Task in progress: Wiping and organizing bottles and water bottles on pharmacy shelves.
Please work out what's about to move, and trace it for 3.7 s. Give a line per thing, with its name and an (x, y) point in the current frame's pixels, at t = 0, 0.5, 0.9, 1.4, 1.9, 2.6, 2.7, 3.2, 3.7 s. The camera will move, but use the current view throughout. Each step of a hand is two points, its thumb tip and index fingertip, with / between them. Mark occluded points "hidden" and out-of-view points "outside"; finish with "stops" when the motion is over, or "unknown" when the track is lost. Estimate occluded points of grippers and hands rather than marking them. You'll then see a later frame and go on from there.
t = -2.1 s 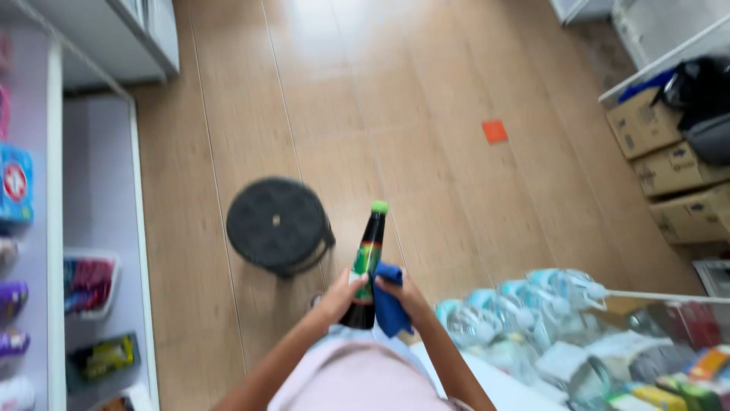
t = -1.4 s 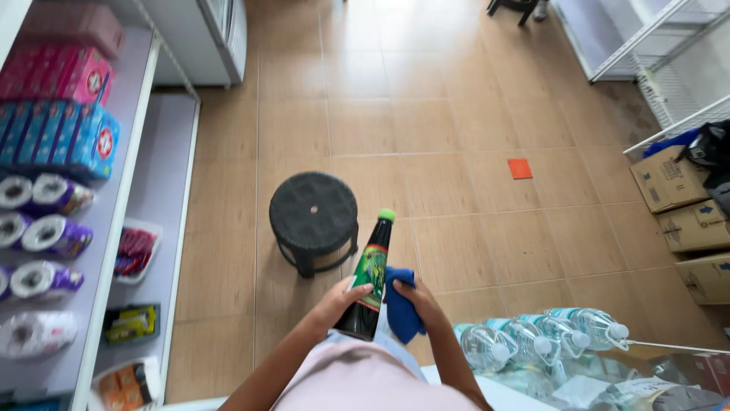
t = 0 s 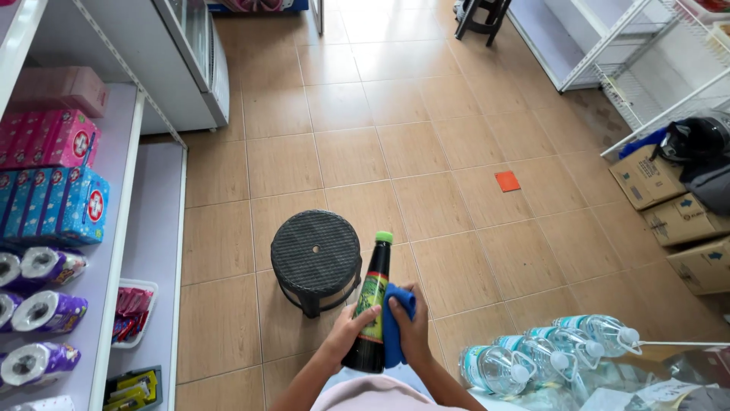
dark sauce bottle with green cap: (372, 305) (370, 313) (283, 318) (193, 319) (273, 292) (349, 290) (357, 303) (359, 298) (366, 289)
blue cleaning cloth: (395, 323) (388, 291) (284, 316) (226, 328) (297, 321) (370, 300) (380, 287) (386, 297) (392, 312)
left hand: (377, 307)/(379, 309) (364, 311)/(371, 301) (268, 315)/(287, 309) (179, 320)/(202, 311) (265, 279)/(289, 281) (347, 272)/(362, 286) (358, 284)/(368, 302) (360, 285)/(368, 300) (369, 286)/(376, 285)
right hand: (393, 298)/(398, 296) (380, 276)/(390, 270) (285, 312)/(279, 296) (202, 324)/(206, 305) (278, 314)/(277, 296) (359, 289)/(363, 276) (368, 272)/(374, 263) (379, 276)/(388, 269) (388, 289)/(399, 283)

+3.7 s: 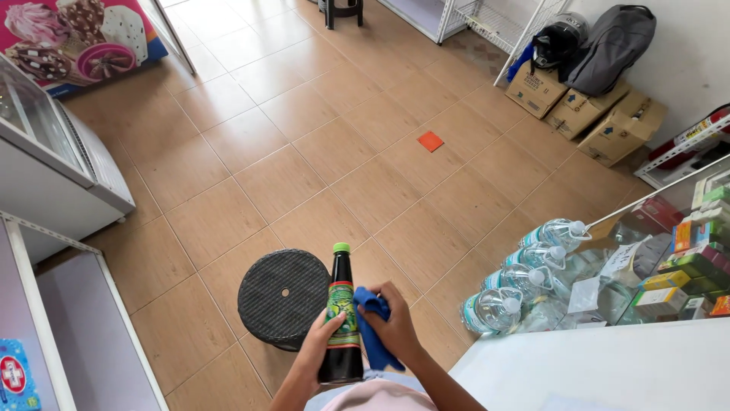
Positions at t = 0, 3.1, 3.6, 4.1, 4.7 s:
blue cleaning cloth: (374, 326) hidden hidden hidden outside

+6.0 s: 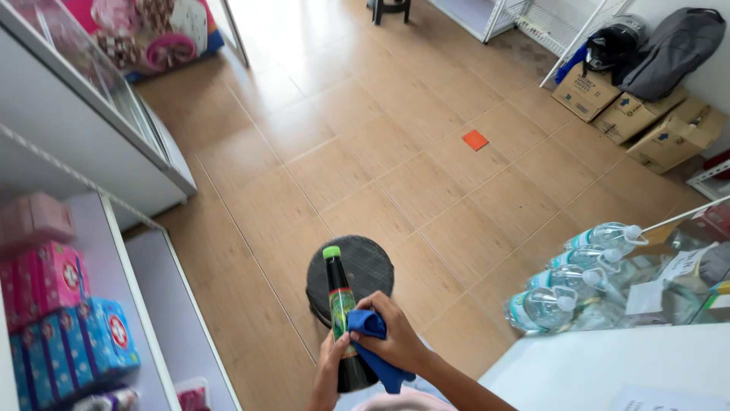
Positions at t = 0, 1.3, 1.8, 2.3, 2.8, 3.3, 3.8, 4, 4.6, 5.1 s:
dark sauce bottle with green cap: (343, 320) (273, 301) (325, 290) (308, 323) (328, 343) (342, 334) (337, 341) (360, 348) (344, 351) (375, 347)
blue cleaning cloth: (376, 346) (296, 300) (345, 302) (329, 341) (338, 366) (349, 364) (337, 395) (365, 334) (361, 355) (383, 349)
left hand: (342, 331)/(352, 319) (271, 313)/(283, 302) (319, 298)/(330, 286) (306, 335)/(316, 322) (325, 368)/(332, 349) (334, 354)/(345, 333) (327, 337)/(352, 335) (342, 335)/(364, 343) (332, 340)/(348, 338) (364, 358)/(376, 349)
right hand: (353, 335)/(359, 311) (273, 298)/(273, 278) (329, 282)/(336, 270) (309, 328)/(313, 310) (320, 352)/(324, 333) (337, 362)/(342, 340) (341, 397)/(338, 372) (359, 339)/(357, 319) (346, 342)/(350, 333) (376, 343)/(377, 325)

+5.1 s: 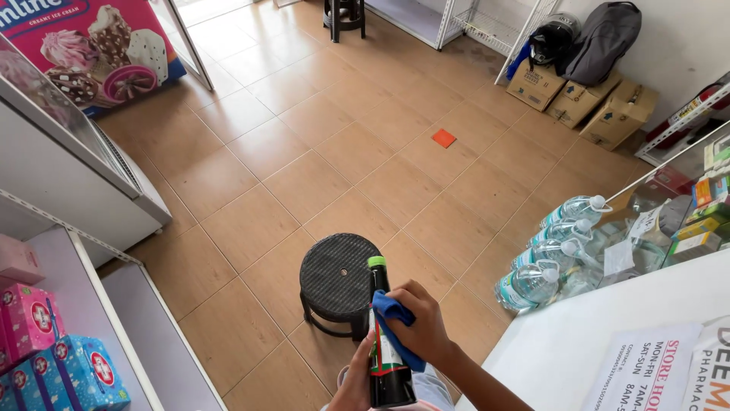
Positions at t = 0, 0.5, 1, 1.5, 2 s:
dark sauce bottle with green cap: (384, 335) (368, 335) (407, 327) (393, 328) (378, 323)
blue cleaning cloth: (395, 326) (383, 312) (427, 294) (408, 310) (397, 331)
left hand: (375, 347)/(385, 337) (347, 338)/(370, 335) (389, 317)/(407, 317) (380, 319)/(392, 319) (363, 318)/(382, 322)
right hand: (387, 322)/(386, 304) (378, 321)/(375, 301) (422, 300)/(422, 282) (410, 307)/(410, 293) (395, 326)/(400, 311)

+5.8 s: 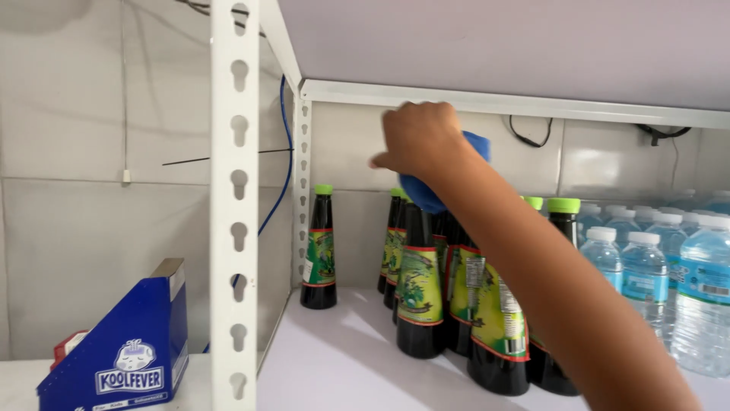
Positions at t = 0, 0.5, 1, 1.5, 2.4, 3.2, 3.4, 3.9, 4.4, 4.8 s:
dark sauce bottle with green cap: (321, 250) (315, 247) outside hidden hidden hidden hidden hidden hidden hidden
blue cleaning cloth: (443, 175) (355, 227) outside hidden hidden hidden hidden hidden hidden hidden
right hand: (375, 176)/(403, 148) (308, 208)/(324, 183) outside unknown

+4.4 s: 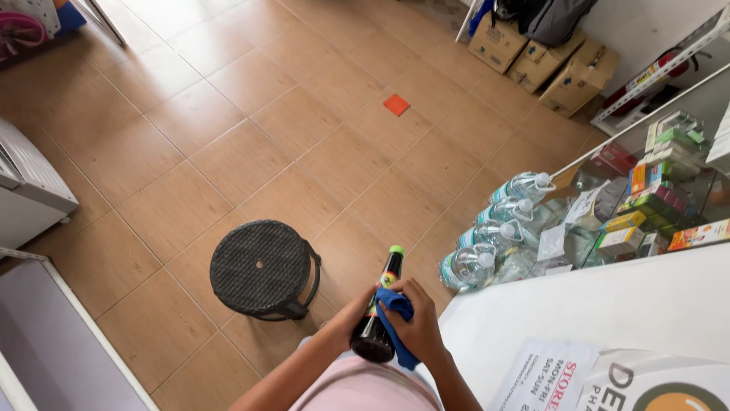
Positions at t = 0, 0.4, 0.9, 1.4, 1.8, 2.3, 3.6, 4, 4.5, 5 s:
dark sauce bottle with green cap: (382, 305) (367, 294) (345, 289) (349, 295) (358, 304) (356, 298) (357, 301) (331, 270) (342, 274) hidden
blue cleaning cloth: (396, 322) (389, 321) (370, 343) (368, 323) (385, 282) (372, 340) (378, 269) (352, 328) (356, 323) (365, 287)
left hand: (377, 281)/(391, 297) (362, 272)/(381, 290) (335, 270)/(358, 287) (339, 278)/(359, 290) (353, 287)/(363, 282) (352, 280)/(364, 286) (346, 286)/(367, 294) (320, 263)/(342, 271) (331, 266)/(349, 277) unknown
right hand: (385, 303)/(391, 293) (376, 302)/(383, 292) (349, 336)/(354, 315) (351, 312)/(358, 298) (373, 263)/(384, 255) (365, 331)/(365, 314) (370, 262)/(373, 247) (354, 324)/(348, 308) (367, 316)/(361, 304) (356, 275)/(364, 265)

